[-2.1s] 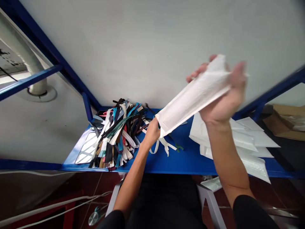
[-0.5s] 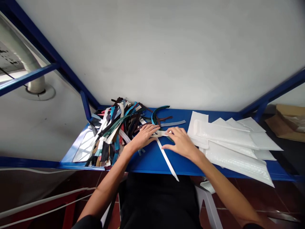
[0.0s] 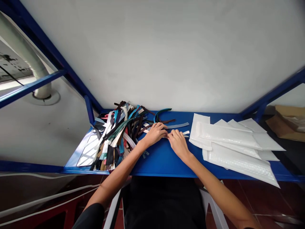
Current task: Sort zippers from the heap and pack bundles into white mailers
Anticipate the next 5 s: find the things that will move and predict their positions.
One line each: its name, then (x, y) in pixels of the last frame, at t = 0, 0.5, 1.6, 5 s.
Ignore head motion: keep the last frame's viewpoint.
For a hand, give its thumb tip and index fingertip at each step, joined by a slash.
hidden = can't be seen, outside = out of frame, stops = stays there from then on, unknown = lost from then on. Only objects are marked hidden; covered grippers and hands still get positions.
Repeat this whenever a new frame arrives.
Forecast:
bundle of teal and dark zippers: (158, 116) (156, 118) (165, 127) hidden
grey-blue zipper: (176, 126) (178, 125) (183, 126) hidden
left hand: (166, 133)/(167, 133) (153, 123)/(158, 120) (160, 127)/(162, 126) (165, 153)/(162, 142)
right hand: (169, 137)/(168, 138) (156, 129)/(158, 122) (171, 126)/(167, 126) unknown

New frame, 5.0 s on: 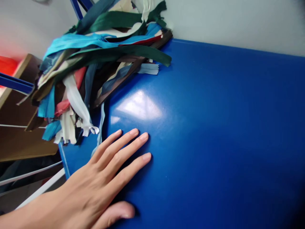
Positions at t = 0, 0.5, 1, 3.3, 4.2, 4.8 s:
left hand: (133, 198)/(151, 156) (131, 217)/(149, 168) (114, 224)/(143, 180) unknown

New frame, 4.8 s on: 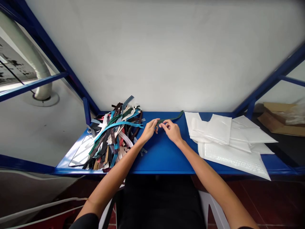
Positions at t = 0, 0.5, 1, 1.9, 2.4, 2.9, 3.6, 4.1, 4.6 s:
folded white mailer packet: (219, 129) (219, 129) (219, 129) (219, 129) (219, 129) (219, 129) (219, 129) (235, 124) (239, 130)
stack of white mailers: (230, 143) (230, 143) (230, 143) (230, 143) (230, 143) (230, 143) (232, 142) (230, 136) (224, 131)
dark olive green zipper: (171, 120) (172, 120) (163, 117) (161, 130) (162, 119) (165, 132) stops
turquoise zipper: (117, 125) (117, 125) (117, 125) (117, 125) (117, 125) (111, 126) (120, 124) (133, 128) (136, 128)
left hand: (159, 119)/(161, 120) (161, 123)/(164, 123) (144, 119)/(147, 117) (161, 123)/(158, 126) (138, 117)/(138, 119) (138, 122)/(139, 122) (146, 117)/(147, 117) (160, 126)/(160, 124) (220, 152)/(221, 130)
right hand: (162, 122)/(163, 124) (161, 126)/(160, 130) (182, 116)/(180, 116) (162, 126)/(165, 121) (184, 118)/(184, 116) (182, 125)/(182, 125) (209, 134)/(215, 126) (229, 130)/(231, 123) (248, 133)/(245, 130)

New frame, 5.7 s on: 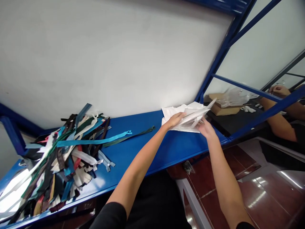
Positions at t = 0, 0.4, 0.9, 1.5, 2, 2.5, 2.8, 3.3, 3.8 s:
folded white mailer packet: (199, 114) (218, 98) hidden hidden hidden hidden hidden hidden hidden
turquoise zipper: (95, 142) (95, 142) (95, 142) (106, 139) (109, 140) (110, 140) (108, 141) (118, 121) (110, 130)
left hand: (186, 112)/(186, 113) (188, 125)/(186, 120) (144, 122)/(145, 119) (126, 126)/(127, 127) (130, 127)/(132, 124) (130, 125)/(129, 129) (128, 123)/(128, 129) (93, 116)/(90, 118) (126, 124)/(128, 125)
right hand: (202, 114)/(199, 115) (222, 109)/(218, 105) (181, 113)/(184, 107) (133, 122)/(135, 123) (134, 123)/(136, 127) (128, 130)/(129, 134) (128, 128)/(133, 133) (140, 116)/(142, 120) (129, 127)/(134, 131)

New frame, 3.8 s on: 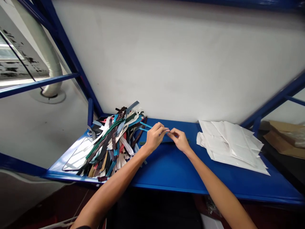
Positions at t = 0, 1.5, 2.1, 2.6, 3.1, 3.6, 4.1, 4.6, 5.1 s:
turquoise zipper: (155, 130) (175, 134) stops
grey zipper: (130, 108) (173, 131) (177, 127) (180, 131) (173, 120) (167, 129) (171, 125) (167, 128) (173, 129)
dark green zipper: (113, 127) (113, 127) (113, 127) (113, 127) (113, 127) (113, 127) (113, 127) (112, 128) (166, 136)
left hand: (167, 129)/(167, 130) (172, 134)/(173, 135) (169, 128)/(169, 129) (168, 132)/(172, 131) (147, 118)/(152, 123) (169, 131)/(170, 131) (148, 118)/(148, 121) (130, 114)/(131, 118) (170, 128)/(170, 131)
right hand: (167, 132)/(169, 137) (181, 123)/(178, 128) (166, 133)/(166, 135) (168, 133)/(170, 139) (194, 120)/(194, 125) (168, 134)/(170, 138) (193, 129)/(194, 132) (181, 130)/(181, 132) (166, 132)/(165, 139)

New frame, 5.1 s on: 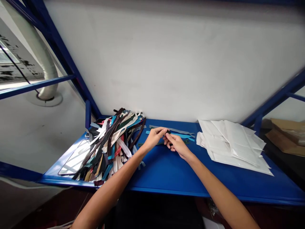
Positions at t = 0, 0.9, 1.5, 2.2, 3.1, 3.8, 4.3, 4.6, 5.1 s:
dark green zipper: (164, 137) (164, 135) (167, 124) (168, 132) (167, 126) (167, 132) (172, 132) stops
dark green zipper: hidden hidden hidden hidden hidden (143, 115) (174, 132) (173, 128) (167, 132)
left hand: (169, 129)/(169, 132) (169, 131)/(172, 133) (148, 119)/(152, 120) (166, 130)/(164, 136) unknown
right hand: (165, 133)/(164, 140) (165, 137)/(168, 143) (185, 122)/(185, 129) (169, 134)/(169, 137) (186, 126)/(187, 127) (172, 131)/(170, 136) (185, 122)/(187, 127) (183, 124)/(181, 128) (168, 133)/(165, 135)

